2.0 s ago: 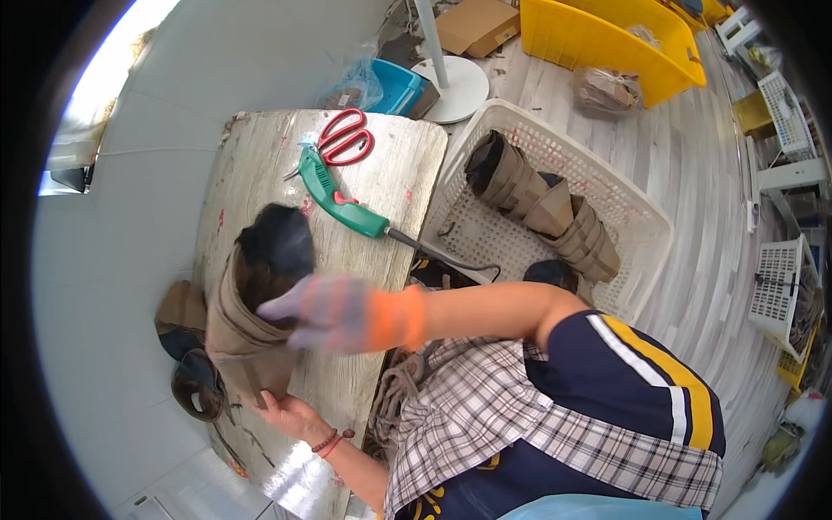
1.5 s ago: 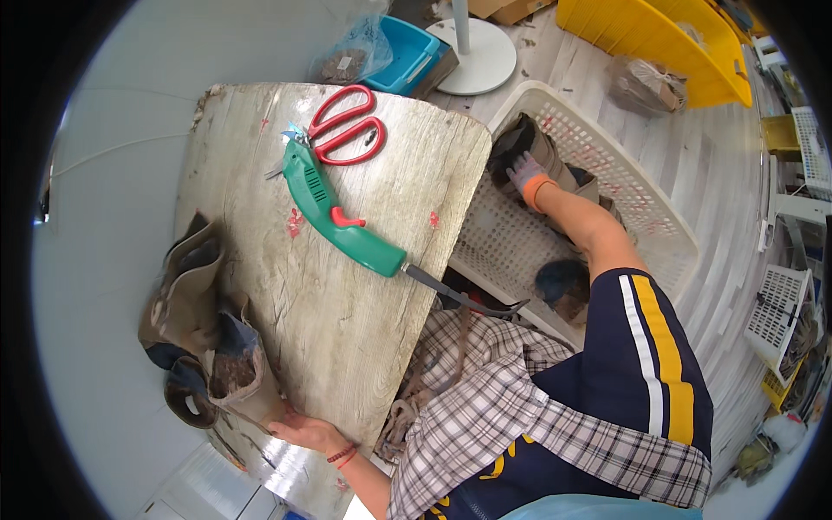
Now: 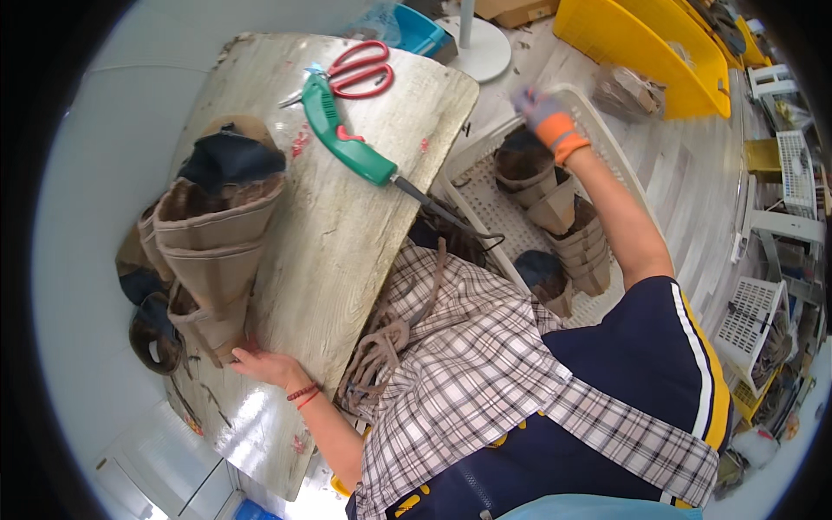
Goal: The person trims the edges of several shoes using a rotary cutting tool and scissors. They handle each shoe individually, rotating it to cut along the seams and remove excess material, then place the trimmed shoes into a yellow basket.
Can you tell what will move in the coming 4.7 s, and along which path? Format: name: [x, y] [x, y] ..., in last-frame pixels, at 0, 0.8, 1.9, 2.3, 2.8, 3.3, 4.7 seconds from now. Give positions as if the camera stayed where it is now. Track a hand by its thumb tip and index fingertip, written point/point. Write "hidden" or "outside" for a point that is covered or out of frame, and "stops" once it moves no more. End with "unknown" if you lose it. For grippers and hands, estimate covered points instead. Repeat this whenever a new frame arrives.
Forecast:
stack of tan shoe uppers: [205, 328] [206, 339] [185, 324] [185, 331] [186, 339] [187, 346] hidden
stack of tan shoe uppers: [534, 178] [548, 164] [216, 143] stops
tall stack of tan shoe uppers: [581, 247] [581, 247] [581, 247] [572, 233] [571, 240] [585, 239] [136, 223]
left hand: [233, 352]/[228, 345] [236, 354]/[233, 350] [240, 337]/[215, 350] [236, 365]/[214, 373] [243, 386]/[225, 390] [230, 351]/[218, 350] [158, 298]/[113, 312]
right hand: [513, 115]/[522, 109] [569, 214]/[572, 197] [314, 82]/[325, 55] [577, 254]/[577, 221] [586, 255]/[586, 257] [617, 224]/[614, 221] [546, 285]/[555, 266]

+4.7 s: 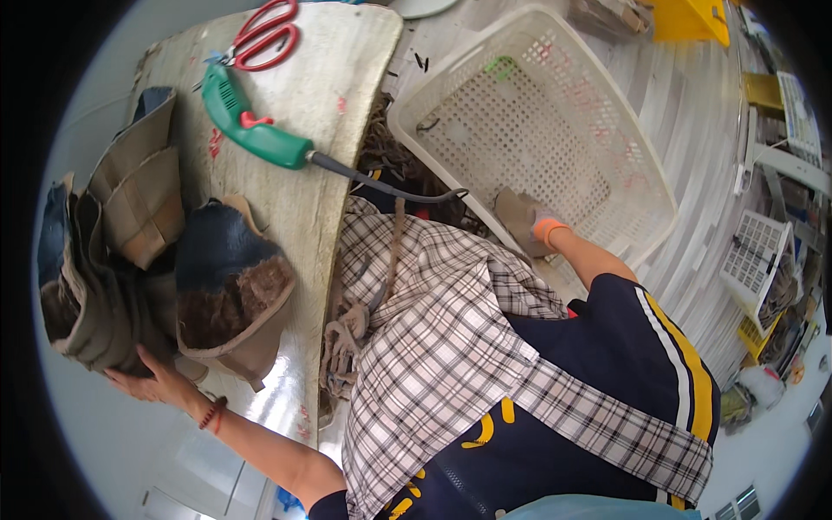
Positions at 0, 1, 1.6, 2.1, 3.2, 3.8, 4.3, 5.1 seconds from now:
green electric cutter: [250, 123] [250, 123] [250, 123] [250, 123] [265, 97] [242, 387] [267, 403] [264, 468]
tall stack of tan shoe uppers: [94, 286] [111, 421] [98, 366] [86, 386] stops
tan shoe upper: [523, 221] [100, 240] hidden [63, 304] [201, 353] stops
tan shoe upper: hidden hidden hidden hidden [172, 466] [229, 480] [243, 510] outside
left hand: [137, 343]/[105, 370] [182, 329]/[136, 355] [121, 360]/[138, 347] [172, 378]/[179, 362] [198, 479]/[180, 466] [233, 471]/[218, 452] [236, 480]/[223, 466] [273, 497]/[245, 488]
right hand: [533, 229]/[540, 208] [222, 115]/[235, 54] [82, 121]/[106, 78] [144, 256]/[99, 246] [268, 109]/[290, 94] [292, 351]/[216, 358] [315, 374]/[245, 377] [313, 456]/[254, 442]

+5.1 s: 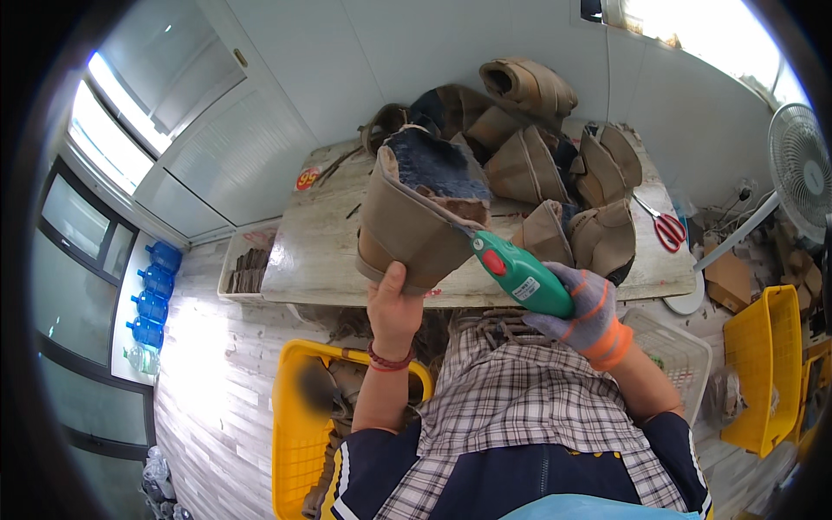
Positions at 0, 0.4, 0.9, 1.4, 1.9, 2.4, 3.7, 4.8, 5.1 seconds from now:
green electric cutter: [523, 276] [527, 255] [581, 240] [628, 243] [610, 258] [583, 281] [564, 256] [653, 241] [687, 273]
tan shoe upper: [419, 212] [424, 201] [439, 215] [422, 200] stops
tan shoe upper: [543, 234] [543, 234] [543, 234] [548, 234] [461, 209] hidden [503, 194] [442, 212] [465, 214]
left hand: [397, 269]/[388, 232] [452, 279]/[453, 264] [430, 299]/[430, 277] [510, 234]/[515, 234] [379, 201]/[398, 195] unknown
right hand: [526, 321]/[544, 269] [527, 305]/[546, 256] [572, 287]/[590, 256] [618, 264]/[634, 252] [599, 287]/[623, 255] [585, 313]/[606, 266] [552, 302]/[569, 255] [636, 273]/[645, 263] [670, 300]/[674, 293]

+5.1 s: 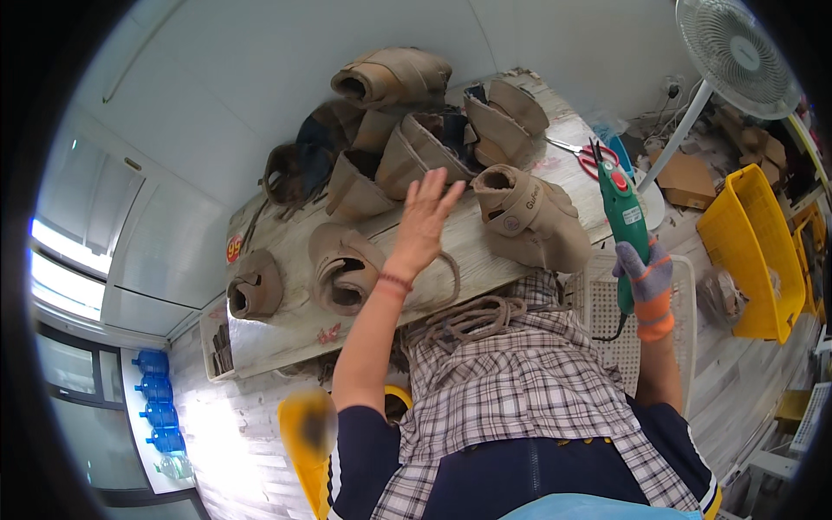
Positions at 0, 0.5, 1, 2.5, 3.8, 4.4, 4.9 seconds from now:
green electric cutter: [624, 214] [624, 236] [541, 271] [498, 240] [576, 217] [548, 227] [533, 224]
tan shoe upper: [529, 217] [459, 187] [412, 226] [378, 207] [286, 272] stops
tan shoe upper: hidden hidden hidden hidden [407, 161] [370, 164] [385, 166]
left hand: [438, 216]/[456, 193] [404, 193]/[420, 183] [341, 241]/[356, 231] [421, 289]/[416, 271] [383, 186]/[372, 179] [364, 185]/[356, 175] [392, 194]/[382, 188]
right hand: [617, 246]/[621, 234] [615, 266]/[631, 238] [552, 294]/[562, 252] [502, 285]/[513, 242] [571, 248]/[580, 237] [547, 259]/[565, 228] [535, 259]/[553, 224]

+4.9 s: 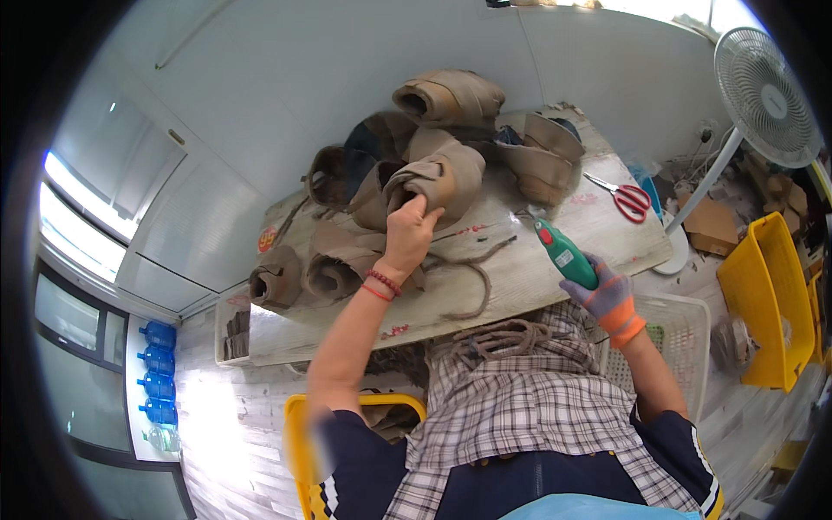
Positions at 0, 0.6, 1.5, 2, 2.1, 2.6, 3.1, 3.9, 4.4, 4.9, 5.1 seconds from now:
green electric cutter: [566, 255] [577, 253] [565, 254] [557, 260] [555, 258] [543, 258] [547, 233] [612, 247] [612, 260] [583, 274] [574, 283]
tan shoe upper: [435, 182] [430, 165] [424, 203] [439, 209] [447, 206] [448, 194] [446, 179] [339, 223] stops
tan shoe upper: hidden [493, 259] [493, 259] [493, 259] [493, 259] [493, 259] [493, 259] [491, 230] [468, 248] [451, 234] [454, 238]
left hand: [438, 209]/[430, 203] [425, 205]/[416, 194] [353, 203]/[375, 190] [370, 215]/[386, 198] [372, 217]/[388, 198] [411, 256]/[406, 221] [459, 277]/[465, 255] [494, 277]/[481, 267] [461, 269]/[452, 266] [394, 217]/[409, 208] [393, 226]/[410, 216]
right hand: [564, 288]/[583, 257] [572, 285]/[593, 257] [572, 279]/[591, 235] [562, 287]/[585, 241] [560, 290]/[584, 242] [541, 297]/[560, 245] [543, 276]/[560, 235] [602, 273]/[611, 261] [603, 287]/[612, 276] [584, 302]/[606, 260] [577, 310]/[596, 267]

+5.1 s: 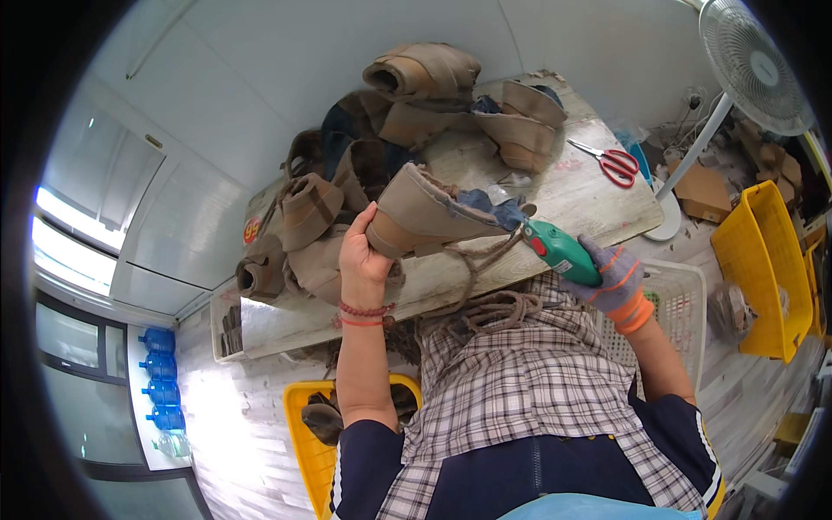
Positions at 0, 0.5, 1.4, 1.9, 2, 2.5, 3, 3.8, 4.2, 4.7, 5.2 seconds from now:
green electric cutter: [562, 252] [553, 258] [531, 232] [543, 212] [560, 212] [595, 231] [624, 239] [550, 255] [534, 258] [525, 256] [516, 246]
stack of tan shoe uppers: [523, 126] [523, 126] [523, 126] [523, 126] [523, 126] [523, 126] [509, 140] [427, 215] [443, 218] [436, 205] [423, 199]
tan shoe upper: [432, 213] [447, 217] [441, 189] [439, 196] [392, 191] [313, 185] stops
left hand: [368, 206]/[385, 194] [388, 208]/[403, 197] [453, 253]/[450, 234] [429, 292]/[441, 267] [399, 273]/[402, 248] [365, 178]/[366, 166] [473, 155]/[478, 150] [357, 220]/[374, 212] [378, 222]/[397, 213] [389, 247]/[393, 215] [428, 273]/[425, 251]
right hand: [567, 281]/[585, 235] [558, 285]/[575, 241] [531, 273]/[545, 228] [543, 250]/[555, 227] [558, 248]/[567, 229] [589, 262]/[598, 247] [617, 266]/[628, 252] [557, 281]/[570, 239] [544, 283]/[557, 240] [528, 290]/[543, 239] [517, 288]/[530, 235]

